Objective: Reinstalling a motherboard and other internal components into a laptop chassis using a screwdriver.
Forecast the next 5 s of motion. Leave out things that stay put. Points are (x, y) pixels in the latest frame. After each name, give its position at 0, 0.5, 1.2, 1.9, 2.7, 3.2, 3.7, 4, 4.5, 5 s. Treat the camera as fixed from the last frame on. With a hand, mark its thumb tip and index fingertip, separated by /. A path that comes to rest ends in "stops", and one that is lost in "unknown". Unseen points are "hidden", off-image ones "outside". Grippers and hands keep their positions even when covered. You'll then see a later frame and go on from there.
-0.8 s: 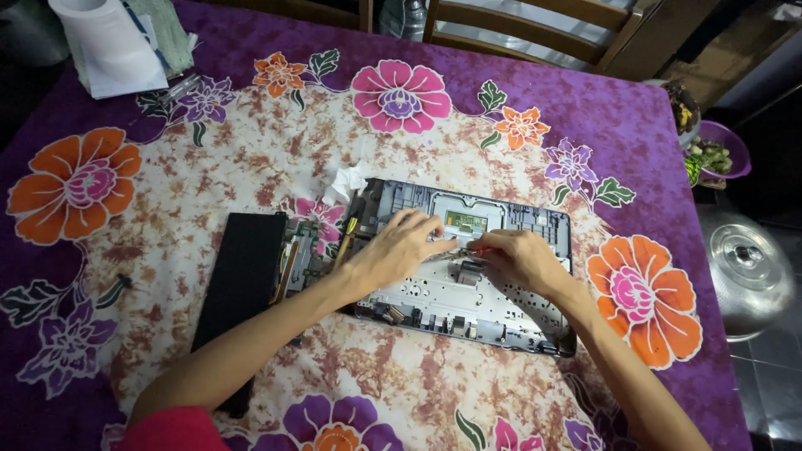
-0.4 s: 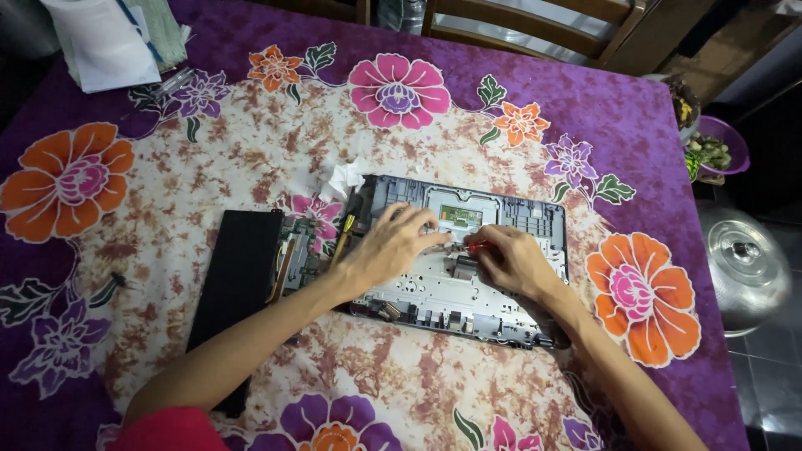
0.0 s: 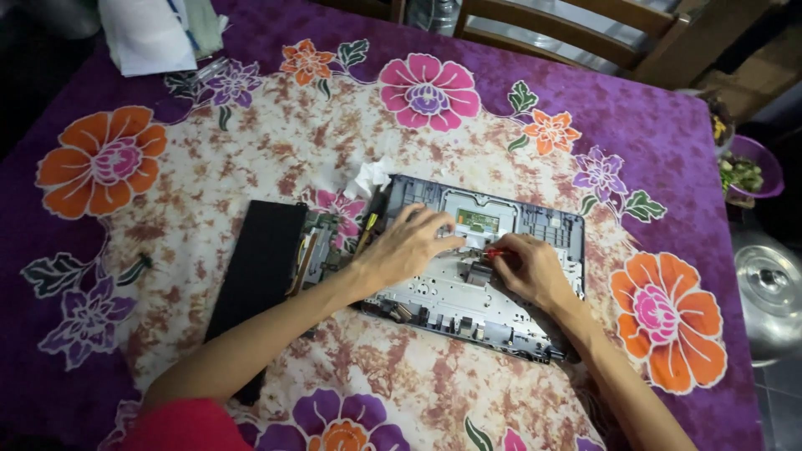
red-handled screwdriver: (491, 253) (491, 248) (499, 246) (501, 233) (506, 231) (525, 202) (538, 192) (512, 188) (510, 199) (498, 218)
crumpled white tissue: (368, 178) (368, 178) (368, 178) (368, 177) (337, 172) stops
long yellow-handled tool: (366, 233) (366, 233) (366, 233) (366, 233) (366, 233) (347, 270) (341, 279) (338, 287) stops
left hand: (441, 241)/(458, 246) (440, 238)/(459, 246) (437, 227)/(456, 228) (365, 189)/(366, 178) (370, 214)/(361, 212) (366, 242)/(365, 226) (352, 244)/(353, 213) (438, 207)/(460, 197) (449, 204)/(467, 181) (479, 212)/(486, 195)
right hand: (493, 260)/(490, 251) (494, 256)/(496, 253) (498, 248)/(499, 254) (502, 238)/(497, 226) (507, 242)/(506, 224) (541, 217)/(529, 212) (546, 207)/(540, 205) (521, 203)/(522, 197) (519, 213)/(517, 208) (512, 228)/(505, 243)

